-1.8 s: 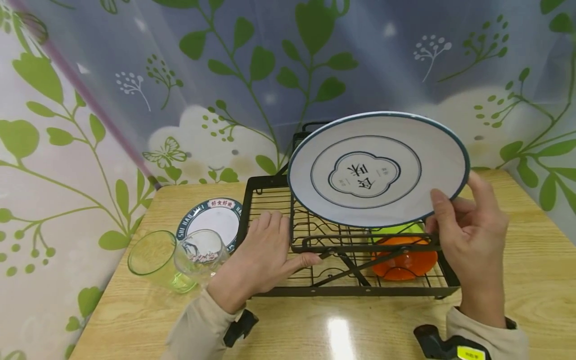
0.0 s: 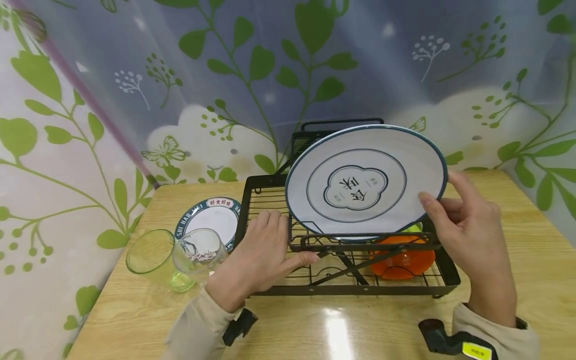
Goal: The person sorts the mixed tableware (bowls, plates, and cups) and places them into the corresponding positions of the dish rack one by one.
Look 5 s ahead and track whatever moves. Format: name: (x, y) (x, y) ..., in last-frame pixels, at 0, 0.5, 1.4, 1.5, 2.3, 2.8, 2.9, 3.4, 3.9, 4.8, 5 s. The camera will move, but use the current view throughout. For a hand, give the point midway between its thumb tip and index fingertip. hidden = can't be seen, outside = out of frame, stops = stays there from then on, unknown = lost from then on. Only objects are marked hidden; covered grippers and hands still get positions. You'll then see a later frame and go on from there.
left hand: (298, 241) (298, 241) (299, 240) (299, 240) (251, 256) (140, 273) (139, 271) (170, 272) (181, 281) (219, 271) (218, 270)
right hand: (417, 184) (416, 192) (440, 226) (441, 241) (426, 276) (429, 277) stops

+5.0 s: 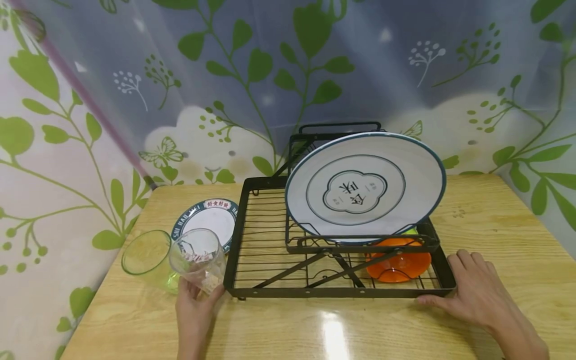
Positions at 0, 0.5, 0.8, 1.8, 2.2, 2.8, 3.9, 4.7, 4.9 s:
clear drinking glass: (199, 261) (189, 255) (190, 247) (209, 217) (223, 209) (239, 204) (262, 213) (259, 204) (261, 203)
left hand: (214, 271) (210, 266) (211, 258) (224, 232) (233, 226) (252, 220) (253, 208) (259, 198) (262, 197)

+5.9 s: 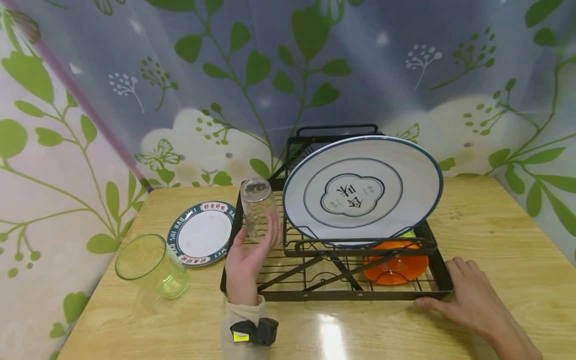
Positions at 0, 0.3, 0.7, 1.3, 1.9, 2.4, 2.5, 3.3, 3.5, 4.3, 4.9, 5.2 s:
clear drinking glass: (258, 207) (260, 202) (263, 197) stops
green translucent tumbler: (152, 266) (152, 266) (152, 266) (152, 266) (147, 265) (150, 259) (151, 259) (162, 250) (174, 241) (198, 232) (197, 230) (197, 226)
left hand: (262, 225) (251, 223) (249, 221) (190, 250) (155, 269) (153, 263) (153, 263) (160, 249) (171, 238) (194, 231) (202, 226) (206, 221)

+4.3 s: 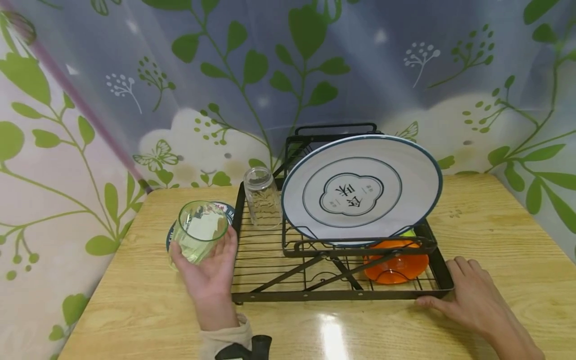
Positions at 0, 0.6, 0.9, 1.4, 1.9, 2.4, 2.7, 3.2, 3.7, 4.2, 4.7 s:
green translucent tumbler: (197, 233) (196, 231) (196, 227) (200, 224) (208, 221) (213, 221) (217, 221) (222, 221) (238, 221) (242, 222) (243, 222)
left hand: (193, 232) (201, 227) (205, 222) (215, 219) (222, 218) (228, 218) (231, 217) (234, 219) (247, 220) (251, 222) (252, 224)

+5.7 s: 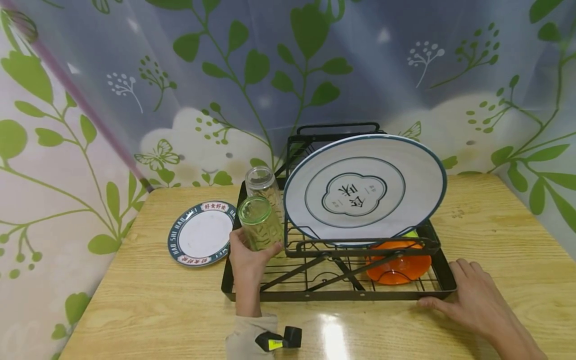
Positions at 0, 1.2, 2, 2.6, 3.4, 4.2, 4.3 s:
left hand: (265, 233) (252, 235) (214, 241) (208, 250) (210, 252) (205, 252) (203, 251)

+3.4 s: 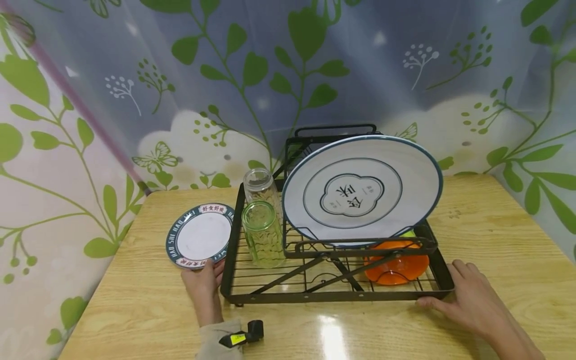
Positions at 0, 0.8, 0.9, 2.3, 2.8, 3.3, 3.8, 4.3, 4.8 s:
small plate with teal lettered rim: (202, 236) (199, 236) (198, 236) (189, 230) (185, 225) (185, 222) (179, 219) (187, 214) (183, 209)
left hand: (208, 254) (204, 254) (201, 254) (189, 250) (187, 246) (188, 245) (182, 243) (186, 240) (183, 237)

